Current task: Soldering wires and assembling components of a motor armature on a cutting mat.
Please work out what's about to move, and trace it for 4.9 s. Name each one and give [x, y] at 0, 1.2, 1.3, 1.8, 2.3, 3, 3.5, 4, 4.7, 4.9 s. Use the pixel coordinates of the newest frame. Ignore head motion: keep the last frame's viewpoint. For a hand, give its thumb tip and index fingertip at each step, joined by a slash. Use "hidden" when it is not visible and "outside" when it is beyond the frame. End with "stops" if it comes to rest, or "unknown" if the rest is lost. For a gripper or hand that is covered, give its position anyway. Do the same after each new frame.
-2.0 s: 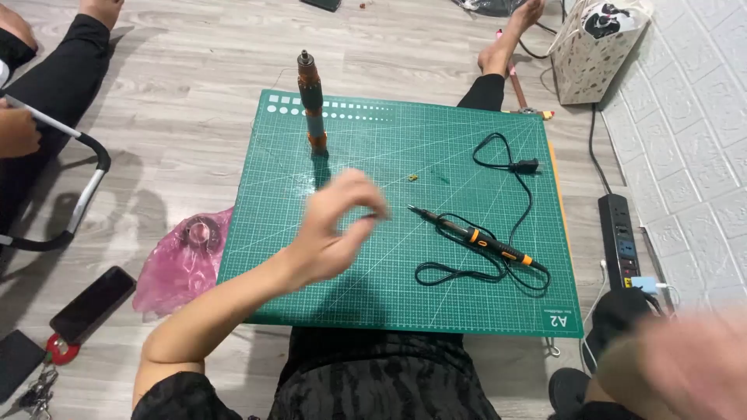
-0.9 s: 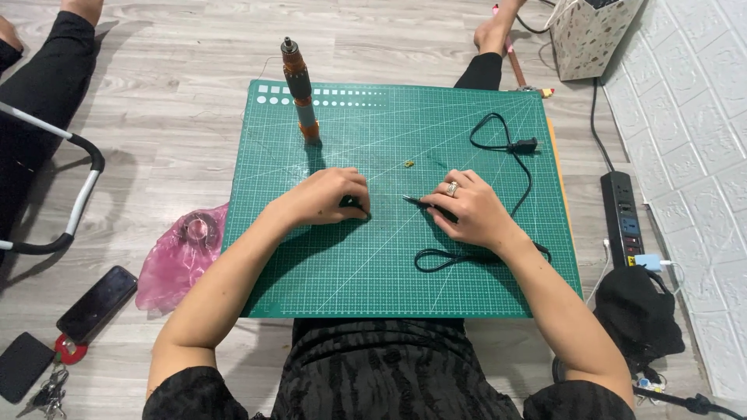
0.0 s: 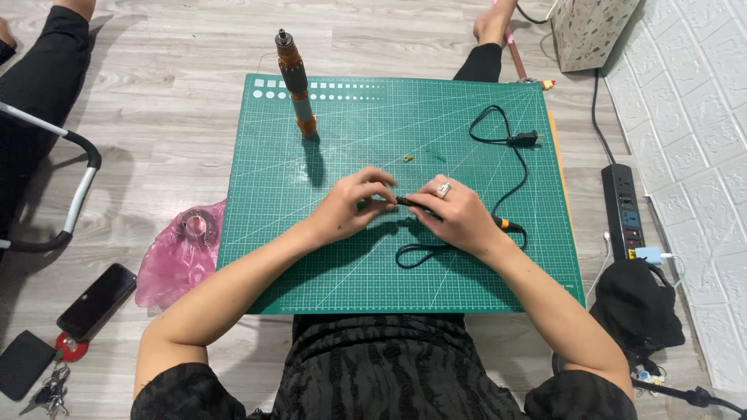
black and orange soldering iron: [455, 213] [398, 154] [398, 154] [409, 176] [432, 155] [394, 197] [390, 198] [402, 207] [335, 178] [349, 194]
left hand: [391, 206]/[393, 203] [323, 132]/[327, 132] [324, 132]/[328, 133] [344, 147]/[348, 149] [345, 141]/[348, 145] [374, 189]/[383, 170] [382, 191]/[383, 175] [400, 209]/[400, 196] [331, 140]/[356, 128] [368, 191]/[377, 170]
right hand: [411, 204]/[410, 198] [528, 154]/[527, 150] [525, 153]/[531, 150] [422, 194]/[420, 170] [443, 179]/[444, 161] [406, 212]/[403, 199] [403, 208]/[403, 189] [400, 211]/[400, 200] [536, 132]/[529, 131] [549, 136]/[544, 136]

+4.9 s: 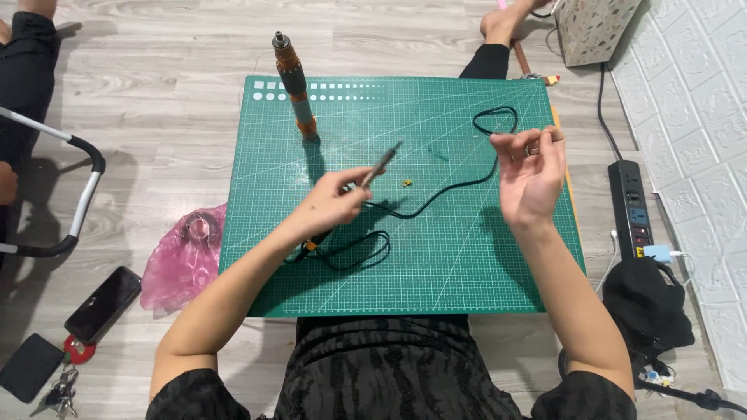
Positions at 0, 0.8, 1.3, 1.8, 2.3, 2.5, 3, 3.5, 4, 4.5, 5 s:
black and orange soldering iron: [349, 196] [357, 197] [369, 204] [370, 204] [373, 208] [368, 206] [370, 204] [367, 211] [365, 210] [367, 216] [373, 225]
left hand: [369, 192]/[377, 170] [374, 196]/[380, 170] [392, 208]/[395, 179] [397, 206]/[395, 192] [396, 209]/[394, 210] [391, 201]/[394, 204] [392, 204]/[388, 170] [389, 202]/[392, 197] [388, 200]/[391, 197] [392, 218]/[394, 212] [389, 229]/[395, 216]
right hand: [552, 133]/[547, 133] [444, 174]/[444, 178] [409, 206]/[409, 198] [410, 206]/[412, 196] [402, 210]/[399, 206] [404, 210]/[401, 204] [406, 207]/[404, 203] [402, 215]/[400, 205] [401, 217]/[398, 207] [403, 217]/[403, 215] [404, 221]/[409, 221]

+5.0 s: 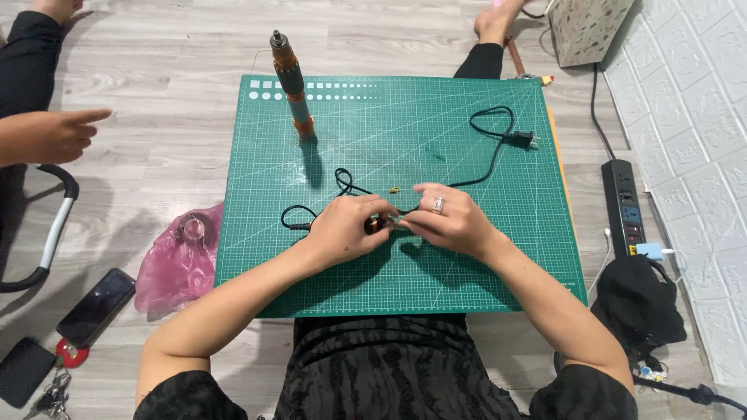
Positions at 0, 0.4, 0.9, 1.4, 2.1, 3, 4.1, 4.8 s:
black and orange soldering iron: [371, 223] [353, 193] [345, 186] [346, 186] [368, 229] [362, 222] [344, 183] [343, 183]
left hand: [388, 228]/[394, 215] [375, 188]/[378, 185] [364, 176]/[369, 175] [367, 177]/[371, 174] [388, 243]/[398, 212] [386, 231]/[391, 229] [367, 177]/[369, 172] [365, 175]/[366, 172]
right hand: [403, 219]/[409, 219] [404, 217]/[391, 212] [406, 215]/[385, 203] [405, 220]/[380, 213] [415, 195]/[412, 194] [419, 213]/[414, 211] [421, 208]/[407, 207] [409, 219]/[401, 219]

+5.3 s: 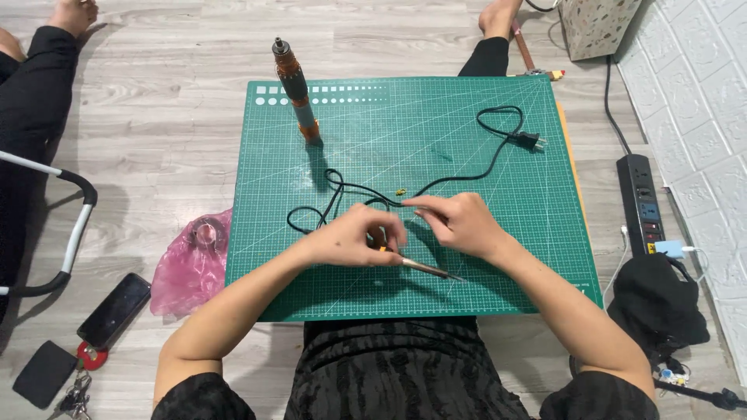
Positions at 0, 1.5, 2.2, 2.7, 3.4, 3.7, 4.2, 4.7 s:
black and orange soldering iron: [377, 243] [350, 196] [368, 213] [349, 190] [358, 208] [348, 189] [373, 229] [355, 201]
left hand: [395, 260]/[399, 248] [371, 184]/[374, 178] [391, 215]/[394, 213] [368, 177]/[374, 168] [383, 211]/[382, 210] [377, 183]/[379, 177] [395, 241]/[405, 208] [387, 196]/[388, 190]
right hand: [421, 208]/[409, 207] [420, 210]/[397, 211] [432, 197]/[431, 196] [423, 204]/[399, 202] [421, 211]/[407, 206] [421, 210]/[397, 207] [419, 214]/[412, 214] [423, 213]/[395, 210]

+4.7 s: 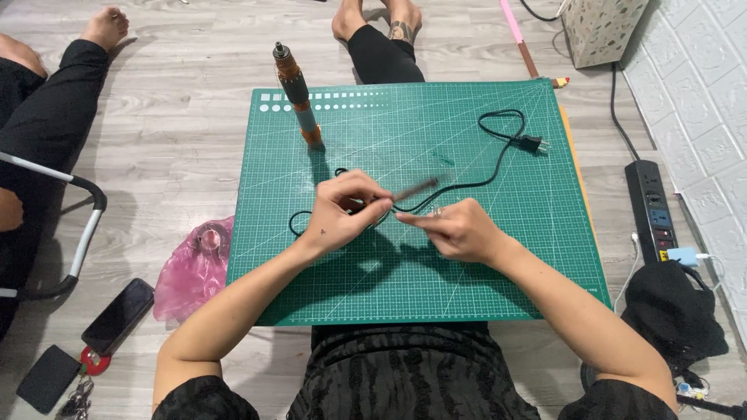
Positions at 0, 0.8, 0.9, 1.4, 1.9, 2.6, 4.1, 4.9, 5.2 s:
black and orange soldering iron: [358, 205] [358, 208] [371, 230] [353, 192] [374, 235] [350, 191] [355, 190] [360, 203] [354, 204]
left hand: [390, 201]/[390, 194] [390, 207]/[392, 200] [399, 238]/[402, 233] [376, 181]/[378, 178] [399, 244]/[411, 212] [374, 181]/[376, 174] [381, 182]/[381, 173] [386, 209]/[381, 194] [372, 213]/[377, 202]
right hand: [425, 218]/[398, 215] [430, 210]/[409, 209] [430, 202]/[412, 198] [425, 220]/[398, 210] [434, 202]/[404, 197] [423, 214]/[397, 210] [425, 200]/[418, 206] [432, 207]/[418, 211] [439, 199]/[420, 201]

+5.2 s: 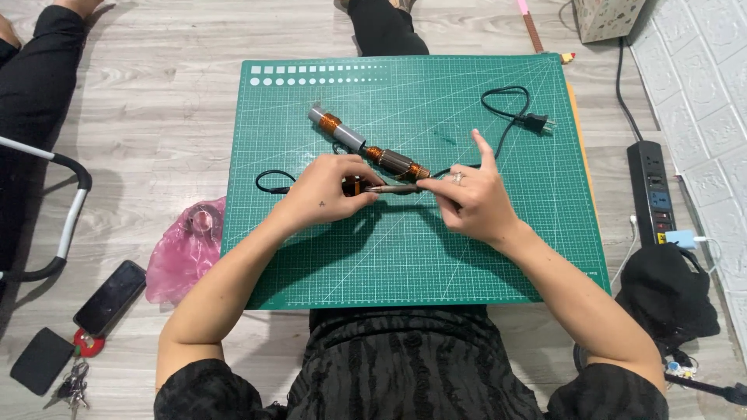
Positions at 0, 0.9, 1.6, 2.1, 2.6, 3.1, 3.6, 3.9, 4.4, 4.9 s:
black and orange soldering iron: [353, 186] [352, 175] [364, 196] [371, 215] [363, 202] [358, 208] [370, 219] [343, 169] [385, 231] [379, 215]
left hand: [371, 195]/[377, 184] [384, 177]/[387, 166] [392, 207]/[393, 203] [401, 230]/[401, 229] [388, 212]/[390, 209] [393, 220]/[394, 211] [391, 232]/[392, 225] [372, 166]/[371, 158] [404, 245]/[415, 209] [398, 219]/[400, 212]
right hand: [442, 181]/[422, 183] [424, 198]/[401, 193] [440, 189]/[427, 183] [439, 183]/[417, 188] [427, 205]/[432, 204] [414, 208]/[406, 180] [422, 191]/[424, 192] [418, 195]/[414, 192] [432, 188]/[421, 183] [428, 195]/[429, 193]

